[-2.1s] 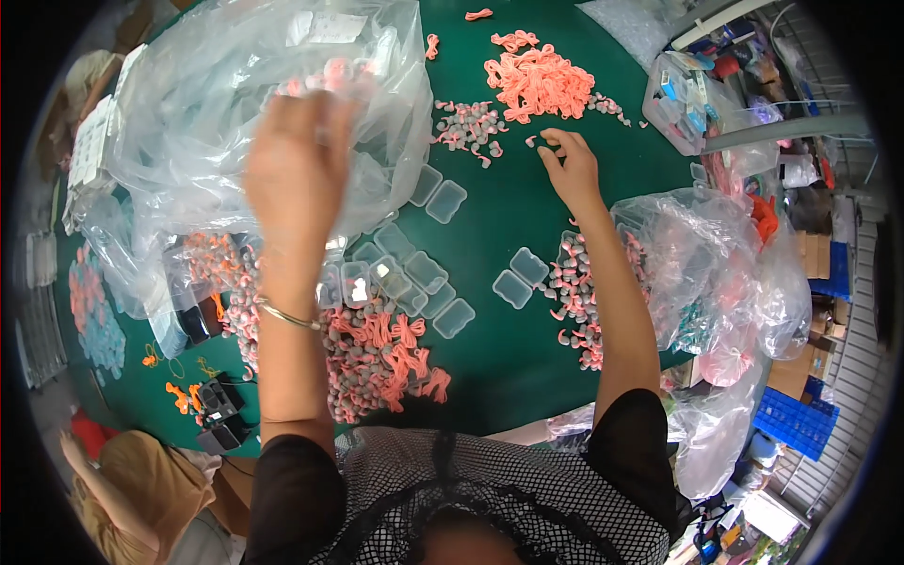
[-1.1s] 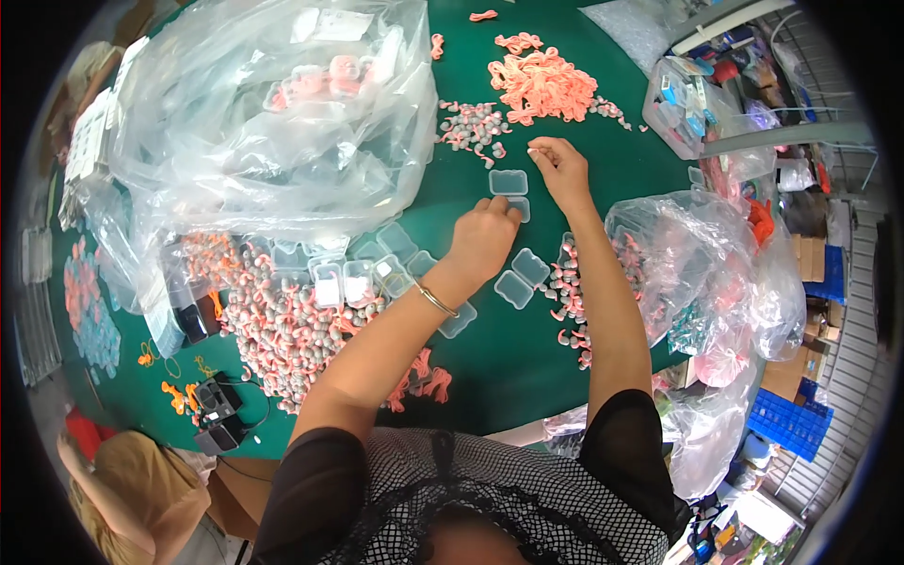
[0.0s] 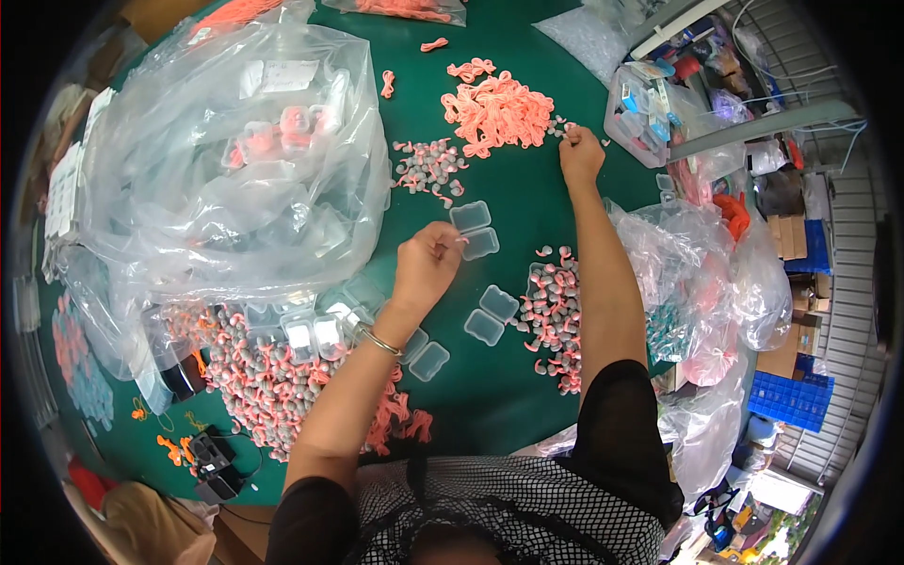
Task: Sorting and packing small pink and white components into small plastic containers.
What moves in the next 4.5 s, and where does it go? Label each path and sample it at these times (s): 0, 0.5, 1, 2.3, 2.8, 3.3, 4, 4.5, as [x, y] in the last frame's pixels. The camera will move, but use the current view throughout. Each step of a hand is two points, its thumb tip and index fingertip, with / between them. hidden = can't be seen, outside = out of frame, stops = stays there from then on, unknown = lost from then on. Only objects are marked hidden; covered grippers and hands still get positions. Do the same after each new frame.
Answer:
clear hinged plastic box: [475, 230] [475, 230] [468, 227] [469, 235] [478, 245] [465, 240] [280, 160] hidden
clear hinged plastic box: [492, 315] [492, 315] [492, 315] [492, 315] [492, 315] [492, 315] [485, 260] [477, 248]
left hand: [458, 240]/[458, 239] [468, 247]/[464, 240] [468, 257]/[461, 227] [468, 261]/[460, 231] [472, 258]/[467, 227] [456, 238]/[450, 231] [292, 169]/[281, 153] [446, 204]/[442, 195]
right hand: [565, 137]/[568, 135] [490, 244]/[487, 234] [492, 215]/[487, 207] [486, 234]/[478, 227] [490, 249]/[487, 230] [480, 261]/[481, 236] [484, 218]/[481, 216] [555, 159]/[554, 152]

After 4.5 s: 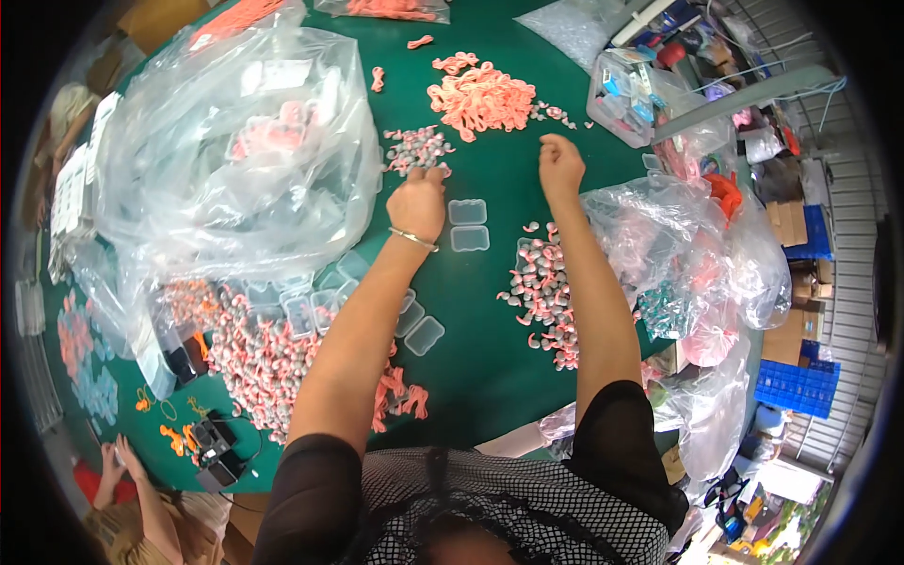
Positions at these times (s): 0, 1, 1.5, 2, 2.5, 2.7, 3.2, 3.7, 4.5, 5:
clear hinged plastic box: [468, 225] [468, 225] [471, 225] [458, 222] [457, 221] [459, 220] [465, 228] [406, 185] hidden hidden
clear hinged plastic box: [417, 328] [417, 328] [417, 328] [417, 328] [417, 328] [417, 328] [417, 328] [417, 328] [417, 328] [448, 282]
clear hinged plastic box: [387, 309] [387, 309] [387, 309] [387, 309] [387, 309] [387, 309] [387, 309] [387, 309] [402, 292] [451, 211]
coiled pink cord: hidden hidden hidden [481, 133] [458, 229] [463, 228] [468, 225] hidden hidden hidden
left hand: [442, 188]/[437, 180] [465, 237]/[466, 229] [471, 247]/[466, 228] [458, 252]/[453, 222] [459, 249]/[452, 219] [458, 249]/[451, 217] [462, 237]/[457, 212] [402, 195]/[387, 183] [391, 269]/[390, 261] [439, 278]/[442, 259]
right hand: [546, 145]/[544, 137] [484, 234]/[487, 226] [488, 231]/[490, 229] [483, 139]/[486, 127] [476, 229]/[472, 223] [480, 200]/[473, 183] [475, 235]/[469, 215] [471, 168]/[465, 157] [435, 296]/[419, 275] [478, 229]/[474, 213]

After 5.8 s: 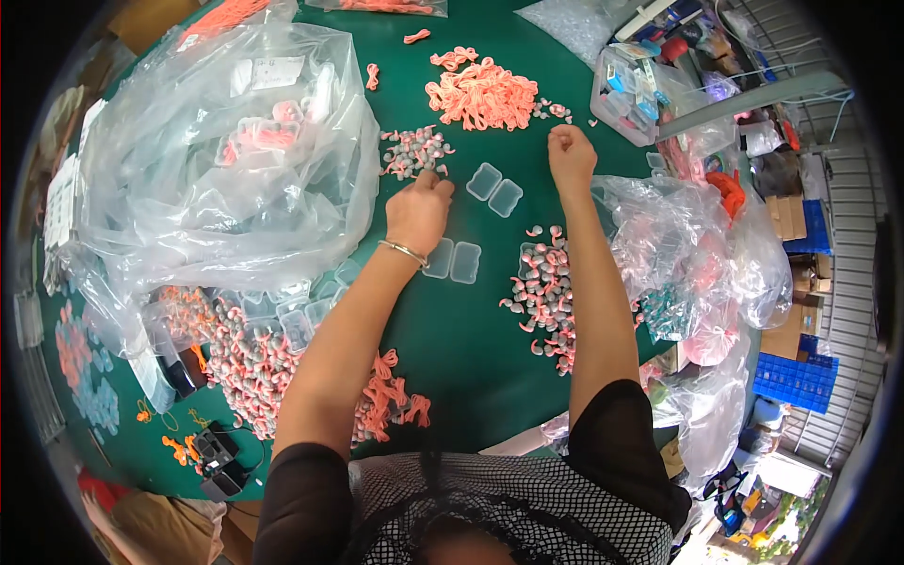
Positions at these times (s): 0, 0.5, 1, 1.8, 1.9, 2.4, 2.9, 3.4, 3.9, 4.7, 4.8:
clear hinged plastic box: [452, 260] [452, 260] [451, 247] [448, 236] stops
pink and grey earplug: hidden [545, 122] [467, 248] [456, 250] [455, 250] [448, 251] [445, 250] [449, 253] stops
left hand: [444, 195]/[444, 193] [436, 205]/[435, 198] [437, 250]/[433, 245] [432, 261]/[432, 233] [431, 263]/[433, 229] [437, 266]/[435, 232] stops
right hand: [545, 136]/[549, 136] [541, 128]/[543, 119] [475, 255]/[473, 248] [457, 266]/[444, 258] [459, 262]/[446, 255] [459, 256]/[457, 246] [457, 253]/[452, 246] [461, 257]/[460, 251] [462, 248]/[466, 248] [483, 124]/[486, 116] [490, 124]/[492, 116]

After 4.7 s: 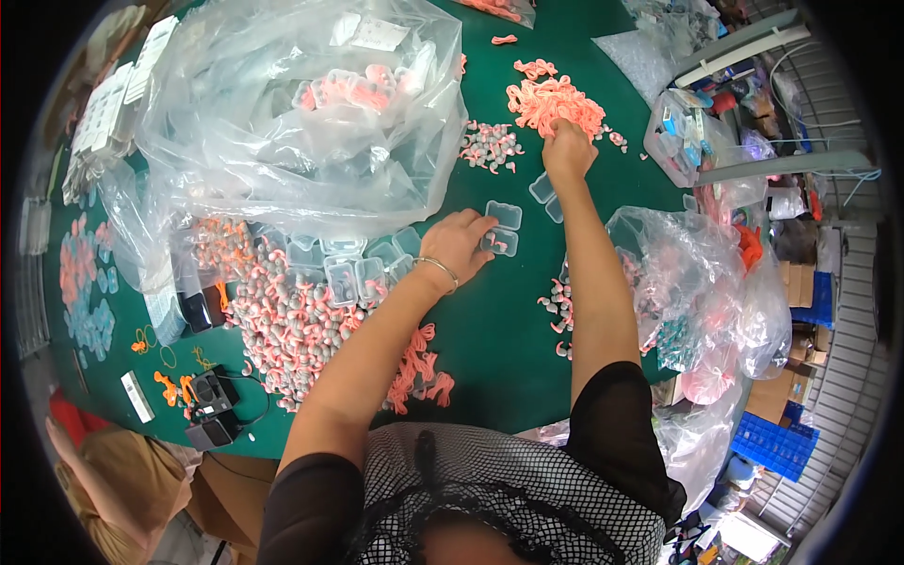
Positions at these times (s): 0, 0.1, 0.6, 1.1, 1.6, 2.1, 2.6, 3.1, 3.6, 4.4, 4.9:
clear hinged plastic box: [500, 229] [501, 229] [501, 225] [501, 226] [504, 234] [453, 160] hidden hidden hidden hidden hidden
clear hinged plastic box: [548, 195] [548, 195] [548, 195] [548, 195] [548, 195] [550, 194] [535, 192] [528, 198] stops
coiled pink cord: [549, 129] [550, 129] [515, 227] [499, 236] [504, 234] hidden hidden hidden hidden hidden hidden
left hand: [486, 254]/[494, 221] [487, 257]/[494, 224] [486, 252]/[493, 219] [485, 253]/[493, 221] [493, 241]/[494, 221] [449, 162]/[426, 154] [300, 117]/[285, 114] [483, 166]/[483, 158] [483, 180]/[485, 175] [519, 217]/[518, 209] [521, 229]/[521, 197]
right hand: [547, 134]/[552, 126] [553, 135]/[556, 128] [533, 229]/[528, 220] [516, 221]/[514, 209] [505, 250]/[508, 228] [548, 175]/[553, 156] [547, 198]/[550, 178] [552, 195]/[556, 178] [593, 139]/[599, 135] [538, 213]/[539, 208] [547, 149]/[552, 144]

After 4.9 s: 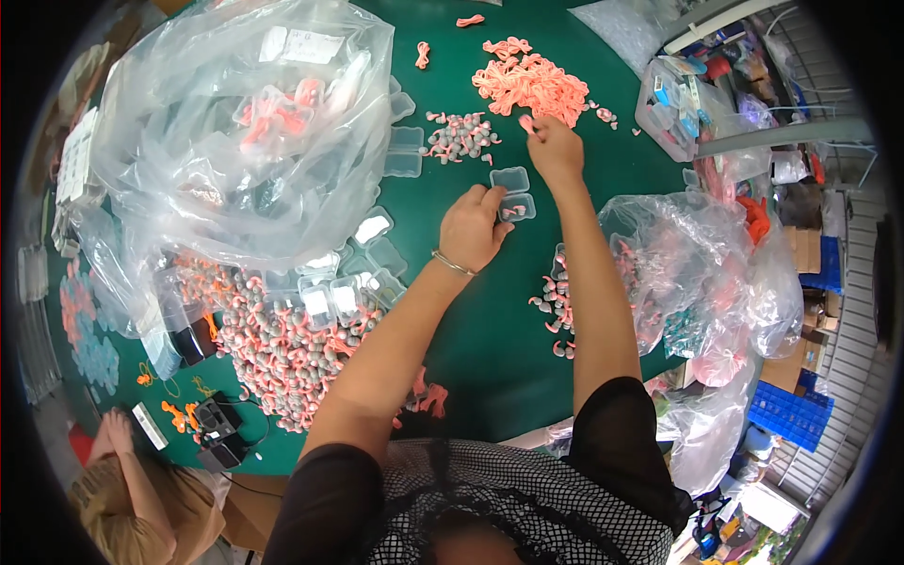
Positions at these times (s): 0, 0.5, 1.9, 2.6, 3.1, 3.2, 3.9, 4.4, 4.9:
clear hinged plastic box: [403, 151] [403, 151] [398, 156] [514, 193] stops
coiled pink cord: [528, 126] [510, 208] hidden hidden hidden hidden hidden hidden hidden
pink and grey earplug: hidden hidden hidden hidden hidden [616, 125] [534, 186] [512, 214] [510, 210]
left hand: [507, 225]/[503, 190] [503, 229]/[503, 195] [272, 134]/[256, 123] [451, 169]/[443, 156] [448, 193]/[449, 188] [453, 194]/[457, 190] [495, 203]/[498, 198] [500, 216]/[503, 194] [498, 225]/[500, 192]
right hand: [530, 133]/[535, 127] [525, 207]/[520, 198] [399, 173]/[402, 136] [524, 167]/[518, 158] [595, 130]/[594, 122] [615, 132]/[619, 123] [543, 188]/[546, 183] [522, 213]/[519, 209] [504, 107]/[515, 109]

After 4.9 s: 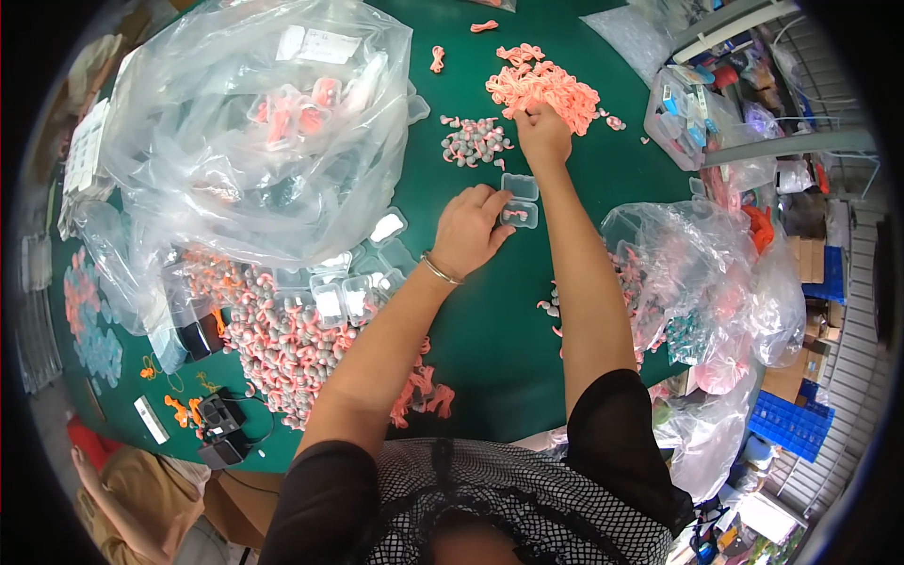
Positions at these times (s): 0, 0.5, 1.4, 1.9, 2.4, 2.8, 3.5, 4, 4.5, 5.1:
clear hinged plastic box: hidden hidden hidden hidden [453, 271] [456, 274] [462, 281] [530, 204] stops
clear hinged plastic box: hidden hidden hidden hidden [428, 255] [438, 248] [457, 263] stops
coiled pink cord: [518, 107] [521, 198] hidden hidden hidden hidden hidden hidden hidden hidden
left hand: [508, 229]/[511, 197] [508, 228]/[509, 196] [511, 218]/[511, 192] [378, 158]/[357, 152] [387, 240]/[390, 225] [428, 291]/[430, 261] [375, 265]/[383, 248] [461, 223]/[470, 204] [497, 158]/[497, 158] [497, 174]/[495, 173]
right hand: [516, 113]/[526, 115] [538, 201]/[539, 195] [522, 226]/[521, 204] [431, 241]/[418, 212] [459, 264]/[450, 230] [464, 266]/[461, 244] [468, 280]/[472, 273] [549, 205]/[554, 194] [554, 191]/[562, 178] [608, 126]/[608, 121]

